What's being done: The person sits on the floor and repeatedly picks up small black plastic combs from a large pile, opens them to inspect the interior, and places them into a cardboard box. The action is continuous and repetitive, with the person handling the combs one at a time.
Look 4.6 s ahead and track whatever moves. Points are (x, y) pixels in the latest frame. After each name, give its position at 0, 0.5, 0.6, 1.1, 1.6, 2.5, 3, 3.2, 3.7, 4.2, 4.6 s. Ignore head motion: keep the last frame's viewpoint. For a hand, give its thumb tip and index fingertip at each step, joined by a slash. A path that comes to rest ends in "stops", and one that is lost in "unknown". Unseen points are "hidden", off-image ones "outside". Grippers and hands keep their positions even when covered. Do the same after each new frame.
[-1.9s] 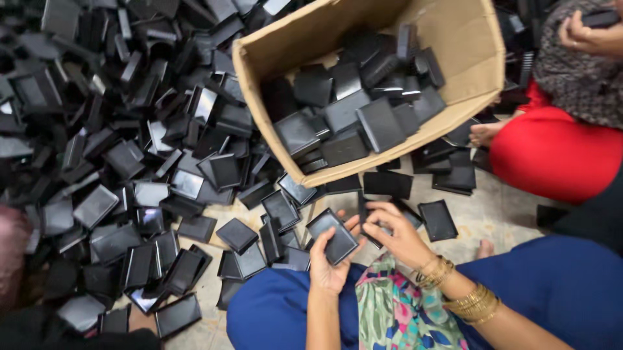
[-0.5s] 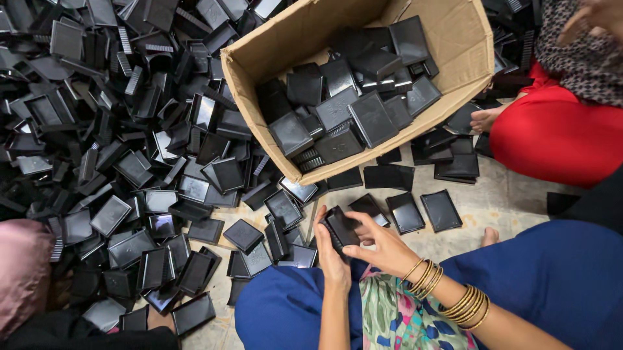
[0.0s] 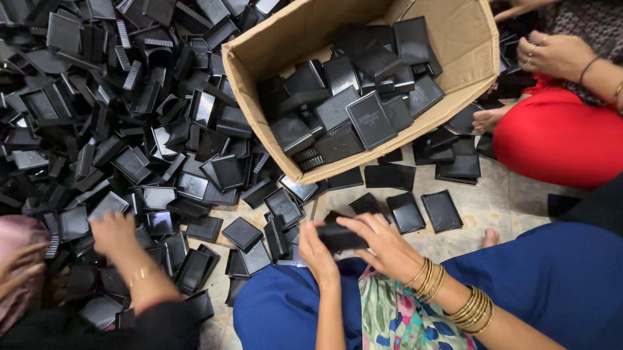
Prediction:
black plastic case half: (341, 240) (323, 214) (332, 131) hidden hidden hidden hidden hidden hidden hidden hidden
black plastic case lid: (341, 234) (323, 208) (334, 125) (340, 106) stops
black plastic case half: (299, 187) (299, 187) (299, 187) (297, 186) (311, 233) (308, 234) (313, 234) (312, 235) (324, 233) (335, 231) (339, 233)
black plastic case lid: hidden hidden (361, 214) (361, 214) (361, 214) (365, 210) (362, 217) (352, 218) (347, 223) (342, 229) (347, 230)
left hand: (305, 225)/(322, 223) (265, 246)/(292, 228) (246, 260)/(269, 234) (258, 239)/(265, 234) (298, 218)/(291, 212) (280, 227)/(294, 209) (288, 225)/(301, 206) (284, 229)/(296, 211) (328, 192)/(343, 182) (311, 223)/(328, 209) (319, 223)/(327, 208)
right hand: (354, 258)/(343, 218) (345, 223)/(353, 215) (337, 196)/(335, 190) (305, 207)/(308, 200) (335, 246)/(332, 238) (362, 232)/(373, 204) (367, 233)/(365, 206) (357, 238)/(355, 209) (343, 210)/(337, 203) (344, 255)/(346, 207) (351, 258)/(345, 209)

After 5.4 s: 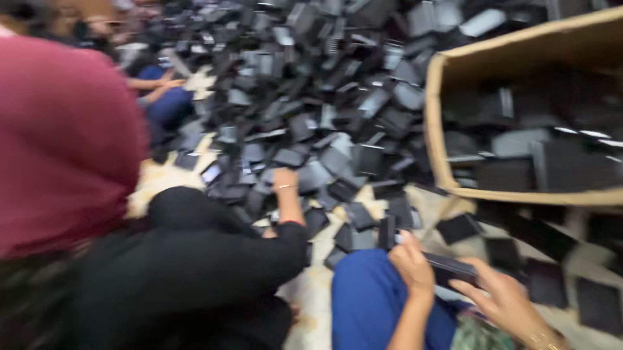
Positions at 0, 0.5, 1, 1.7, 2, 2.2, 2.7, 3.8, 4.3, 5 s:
black plastic case half: (450, 270) (584, 131) hidden hidden hidden hidden hidden hidden hidden hidden
black plastic case lid: (450, 266) (582, 130) outside stops
black plastic case half: hidden hidden hidden (364, 199) (366, 197) (367, 199) (415, 233) (440, 254) (429, 273) hidden
black plastic case lid: hidden (446, 278) (446, 278) (476, 276) (483, 262) (495, 258) (476, 243) (449, 255) (431, 268) (562, 132)
left hand: (405, 232)/(420, 250) (353, 219)/(334, 223) (368, 193)/(383, 194) (397, 198)/(368, 182) (396, 205)/(359, 178) (391, 206)/(358, 181) (412, 220)/(395, 215) (426, 237)/(443, 227) (392, 234)/(414, 260) (341, 227)/(354, 223)
right hand: (452, 285)/(458, 263) (511, 220)/(501, 197) (462, 299)/(459, 285) (479, 274)/(484, 265) (472, 292)/(471, 265) (493, 282)/(491, 255) (479, 266)/(487, 242) (446, 280)/(452, 241) (440, 296)/(444, 273) (380, 231)/(383, 216)

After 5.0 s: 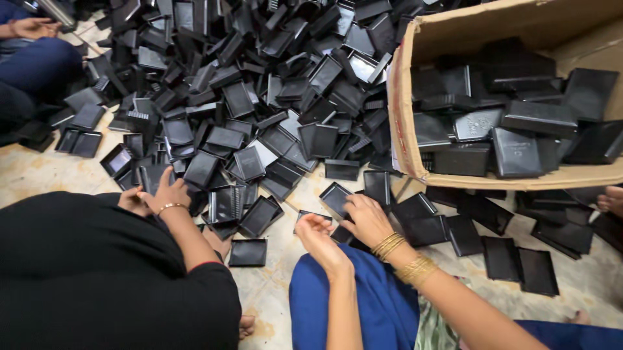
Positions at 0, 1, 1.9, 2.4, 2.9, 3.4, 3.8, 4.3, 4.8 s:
black plastic case half: hidden (397, 246) (397, 242) (414, 248) (407, 243) (417, 249) (406, 266) (460, 182) hidden
black plastic case lid: hidden (412, 238) (436, 210) (417, 230) (409, 235) (414, 237) (400, 258) (436, 175) (436, 80)
left hand: (300, 221)/(313, 215) (394, 219)/(397, 215) (405, 218)/(400, 216) (401, 219)/(409, 213) (392, 215)/(407, 208) (383, 213)/(401, 220) (355, 218)/(377, 243) (328, 227)/(359, 216) (398, 224)/(398, 227)
right hand: (341, 221)/(344, 205) (440, 238)/(418, 238) (456, 217)/(453, 206) (418, 252)/(432, 221) (416, 257)/(423, 222) (416, 268)/(420, 225) (411, 279)/(417, 255) (502, 220)/(493, 186) (473, 228)/(477, 219)

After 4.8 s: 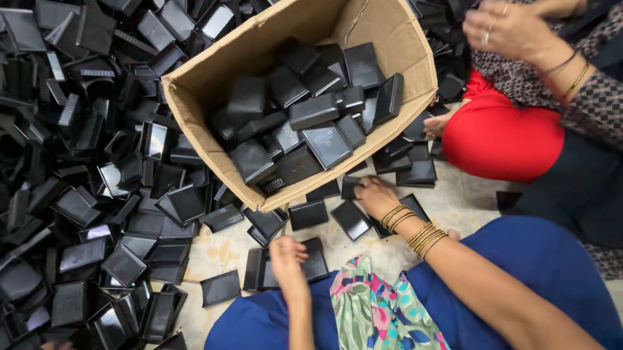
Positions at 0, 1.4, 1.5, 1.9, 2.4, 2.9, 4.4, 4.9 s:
black plastic case half: hidden (316, 241) (317, 242) (312, 259) (301, 210) hidden hidden hidden
black plastic case lid: hidden (325, 234) (325, 235) (311, 252) (300, 205) hidden hidden hidden
black plastic case half: hidden (308, 213) (308, 213) (308, 213) (308, 217) (307, 220) (302, 244) (314, 272)
left hand: (287, 241)/(293, 240) (319, 243)/(302, 219) (321, 244)/(303, 218) (275, 244)/(289, 244) (219, 284)/(246, 249) (230, 263)/(236, 254) (265, 244)/(271, 221) (268, 257)/(290, 256)
right hand: (357, 201)/(356, 192) (332, 252)/(322, 217) (330, 254)/(320, 216) (328, 270)/(308, 229) (319, 218)/(317, 208) (317, 232)/(317, 226) (303, 262)/(287, 220) (326, 290)/(322, 270)

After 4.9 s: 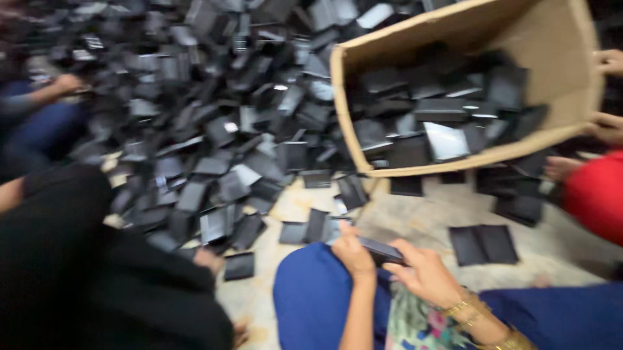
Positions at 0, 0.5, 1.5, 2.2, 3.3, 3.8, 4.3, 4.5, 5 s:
black plastic case half: (380, 251) (377, 84) stops
black plastic case half: hidden hidden (311, 187) (383, 240) (384, 254) (382, 251) hidden hidden hidden
black plastic case lid: hidden hidden (394, 220) (398, 226) (382, 251) (384, 251) (460, 79) stops
left hand: (345, 222)/(361, 231) (319, 217)/(296, 224) (295, 177)/(299, 183) (363, 230)/(385, 220) (347, 222)/(362, 239) (341, 218)/(362, 239) (281, 230)/(308, 216) (293, 224)/(314, 215) (353, 206)/(340, 204)
right hand: (388, 268)/(390, 251) (366, 253)/(349, 238) (401, 237)/(405, 216) (401, 245)/(409, 214) (390, 263)/(396, 223) (391, 262)/(399, 246) (366, 187)/(365, 171) (372, 174)/(372, 165) (366, 229)/(361, 223)

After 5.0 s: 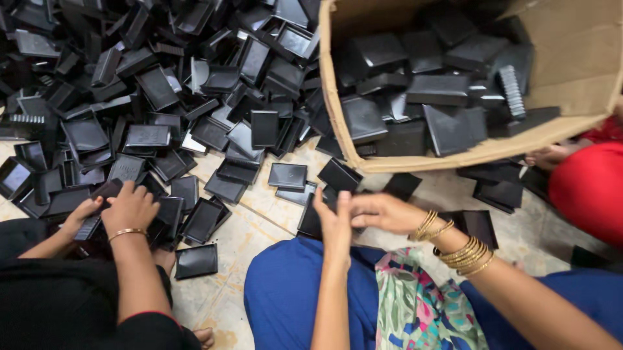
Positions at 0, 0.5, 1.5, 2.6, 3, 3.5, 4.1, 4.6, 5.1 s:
black plastic case half: (331, 199) (330, 224) (360, 231) (366, 249) (455, 123) hidden hidden hidden hidden
black plastic case lid: (401, 187) (398, 200) (386, 228) (383, 248) (463, 122) (451, 118) stops
black plastic case lid: hidden (341, 181) (341, 181) (341, 181) (341, 181) (393, 199) (381, 224) (409, 238) (409, 238)
black plastic case half: hidden hidden hidden hidden (318, 217) (347, 182) (348, 183) (369, 189) (396, 194)
left hand: (339, 195)/(321, 189) (294, 205)/(321, 193) (347, 208)/(352, 193) (266, 162)/(262, 147) (336, 236)/(316, 237) (348, 203)/(343, 195) (302, 201)/(282, 189) (274, 211)/(286, 194) (281, 208)/(295, 191)
right hand: (354, 221)/(347, 213) (399, 214)/(399, 201) (375, 245)/(381, 204) (380, 260)/(382, 239) (345, 223)/(336, 196) (398, 222)/(403, 209) (375, 214)/(367, 199) (354, 210)/(364, 190) (401, 194)/(415, 178)

